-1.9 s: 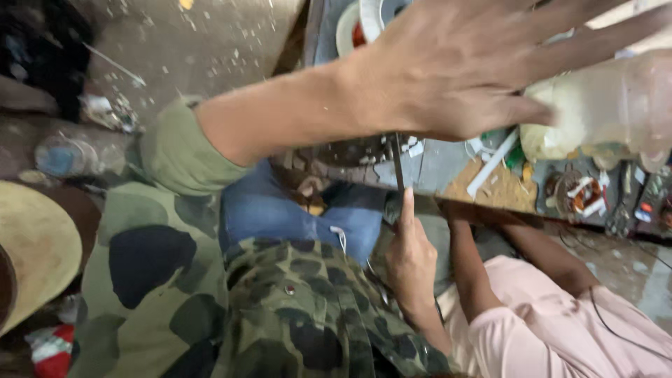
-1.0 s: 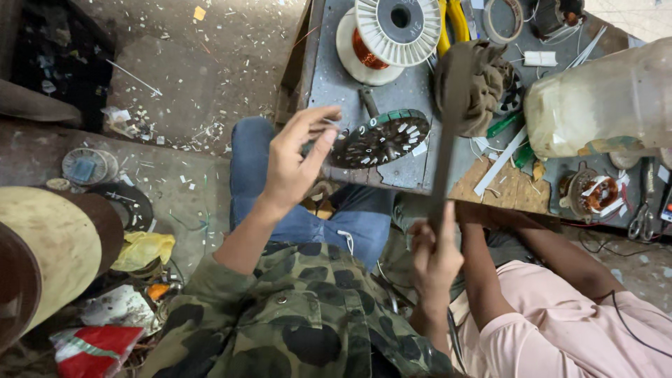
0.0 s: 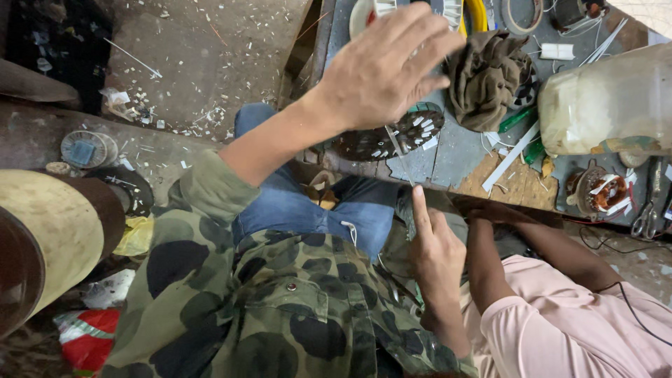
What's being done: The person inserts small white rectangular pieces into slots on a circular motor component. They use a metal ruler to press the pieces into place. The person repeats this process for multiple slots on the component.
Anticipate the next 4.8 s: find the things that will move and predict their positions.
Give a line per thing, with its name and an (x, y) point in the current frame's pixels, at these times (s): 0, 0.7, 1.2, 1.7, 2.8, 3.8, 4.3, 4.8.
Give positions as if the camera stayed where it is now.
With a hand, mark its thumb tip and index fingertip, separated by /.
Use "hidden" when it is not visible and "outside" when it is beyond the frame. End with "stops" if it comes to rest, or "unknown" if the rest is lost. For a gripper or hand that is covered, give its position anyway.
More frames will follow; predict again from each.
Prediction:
round slotted motor stator with shaft: (391, 134) (391, 134) (391, 134) (391, 134) (436, 134) (427, 133) (417, 138) (432, 134)
long steel ruler: (395, 143) (386, 134) (384, 136) (401, 151) (409, 113) (516, 99) (517, 124) (517, 124)
small white insulation paper piece: (429, 143) (429, 143) (429, 143) (429, 143) (429, 143) (429, 143) (431, 140) (431, 175)
left hand: (444, 86)/(459, 43) (365, 90)/(361, 63) (376, 69)/(368, 38) (372, 99)/(372, 71) (402, 118)/(398, 102) (419, 132)/(413, 89) (421, 134)/(419, 99) (434, 143)/(443, 108)
right hand: (427, 229)/(419, 189) (426, 226)/(421, 194) (429, 238)/(416, 191) (428, 225)/(437, 201) (414, 224)/(433, 191) (502, 157)/(528, 138) (438, 149)/(454, 140) (453, 177)/(461, 176)

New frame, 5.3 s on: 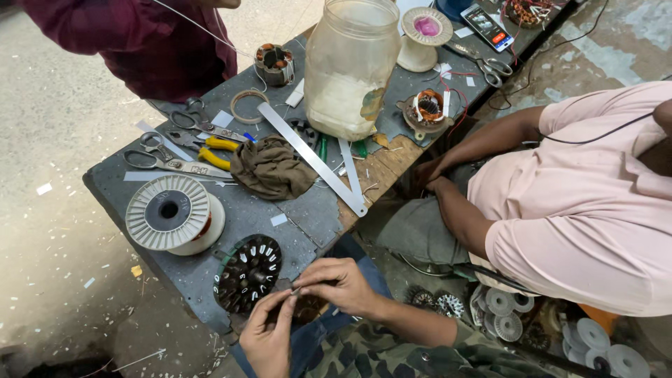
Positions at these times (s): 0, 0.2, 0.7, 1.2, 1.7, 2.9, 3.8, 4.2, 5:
small white insulation paper piece: (294, 291) (296, 294) (281, 306) (248, 277) (234, 269) hidden hidden hidden hidden
small white insulation paper piece: (278, 219) (278, 219) (278, 219) (278, 219) (278, 219) hidden (300, 279) (304, 296) (273, 264)
left hand: (291, 301)/(287, 294) (292, 302)/(287, 294) (282, 309)/(277, 310) (211, 310)/(197, 303) (221, 282)/(223, 264) (237, 274)/(216, 264) (284, 298)/(280, 289) (288, 308)/(284, 304) (218, 301)/(214, 286)
right hand: (305, 292)/(299, 283) (306, 298)/(298, 288) (297, 307)/(284, 300) (253, 280)/(252, 270) (240, 271)/(240, 262) (275, 235)/(262, 226) (300, 287)/(294, 276) (298, 298)/(292, 294) (258, 283)/(253, 276)

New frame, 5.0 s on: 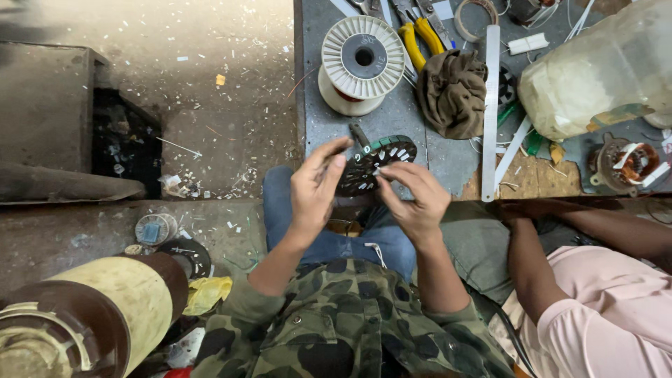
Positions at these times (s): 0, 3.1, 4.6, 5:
round slotted motor stator with shaft: (374, 164) (355, 145) (369, 178) (369, 178)
small white insulation paper piece: hidden hidden (431, 174) (460, 169)
left hand: (339, 161)/(343, 145) (330, 151)/(329, 128) (325, 232)/(325, 219) (367, 244)/(373, 236)
right hand: (379, 176)/(386, 168) (601, 12)/outside (438, 181)/(444, 158) (462, 179)/(467, 169)

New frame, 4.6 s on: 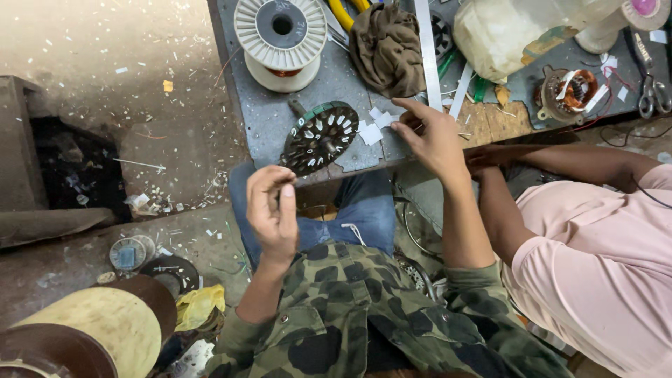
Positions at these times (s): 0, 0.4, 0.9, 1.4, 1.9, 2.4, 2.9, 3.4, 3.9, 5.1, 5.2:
round slotted motor stator with shaft: (321, 138) (321, 138) (321, 138) (321, 138) (321, 138) (321, 138) (321, 138) (315, 130) (331, 123) (329, 118) (329, 117)
small white insulation paper piece: (386, 120) (412, 108) (342, 178) (347, 181) (352, 176) (345, 182) (339, 194) (365, 171) (352, 140) (314, 120) (317, 120)
left hand: (286, 186)/(284, 174) (330, 194)/(335, 185) (335, 183)/(337, 177) (340, 186)/(343, 177) (345, 182)/(346, 168) (341, 188)/(341, 180) (335, 194)/(332, 191) (291, 153)/(275, 135) (310, 126)/(305, 104) (307, 131)/(304, 113) (307, 131)/(304, 113)
right hand: (394, 126)/(396, 101) (416, 118)/(418, 107) (369, 178)/(360, 165) (382, 131)/(388, 116) (358, 179)/(358, 168) (353, 187)/(353, 177) (347, 202)/(342, 187) (368, 177)/(372, 167) (358, 147)/(363, 139) (323, 125)/(328, 115) (325, 126)/(329, 115)

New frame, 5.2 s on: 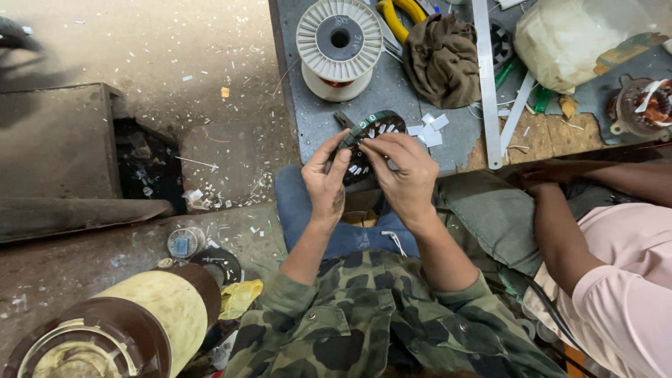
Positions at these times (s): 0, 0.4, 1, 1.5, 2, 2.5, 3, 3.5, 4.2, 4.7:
round slotted motor stator with shaft: (369, 139) (359, 144) (359, 147) (352, 145) (351, 149) (329, 159) stops
long steel ruler: (487, 79) (478, 58) (479, 60) (360, 127) (348, 127) (339, 127) (369, 143) (367, 136) (349, 137) (374, 120)
left hand: (347, 152)/(344, 134) (354, 151)/(333, 130) (351, 151)/(339, 136) (332, 154)/(329, 139) (334, 155)/(331, 142) (311, 151)/(300, 134) (381, 86)/(380, 2) (411, 82)/outside (402, 87)/outside (317, 97)/(300, 75)
right hand: (367, 149)/(372, 139) (473, 120)/(492, 103) (482, 129)/(492, 114) (407, 193)/(406, 166) (402, 194)/(392, 166) (410, 201)/(387, 167) (422, 202)/(395, 161) (415, 193)/(396, 154) (408, 209)/(385, 168) (409, 208)/(408, 178)

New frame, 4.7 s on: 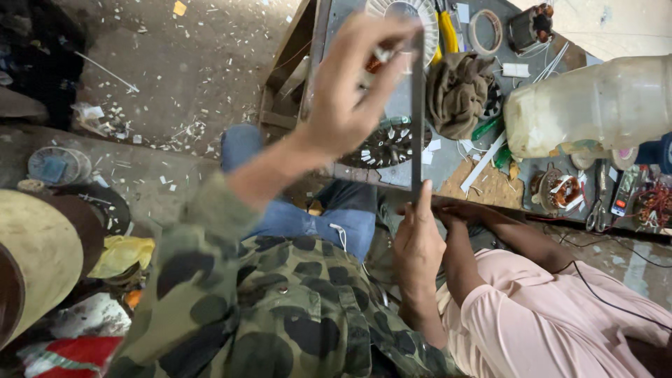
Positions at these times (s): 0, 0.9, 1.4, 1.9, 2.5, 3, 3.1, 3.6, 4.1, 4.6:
long steel ruler: (417, 113) (400, 114) (429, 115) (400, 109) (415, 119) (399, 109) (419, 110) (394, 108) (398, 111) (494, 100)
left hand: (415, 64)/(422, 32) (375, 143)/(372, 123) (378, 144)/(375, 123) (379, 143)/(377, 123) (378, 143)/(376, 123) (377, 144)/(375, 122) (377, 144)/(375, 123) (377, 145)/(374, 124) (378, 146)/(376, 125) (383, 151)/(377, 120)
right hand: (409, 211)/(429, 182) (405, 210)/(421, 180) (407, 209)/(425, 178) (407, 207)/(423, 177) (408, 206)/(426, 176) (405, 206)/(420, 175) (408, 204)/(427, 177) (404, 207)/(414, 172) (405, 208)/(420, 175) (471, 173)/(492, 147)

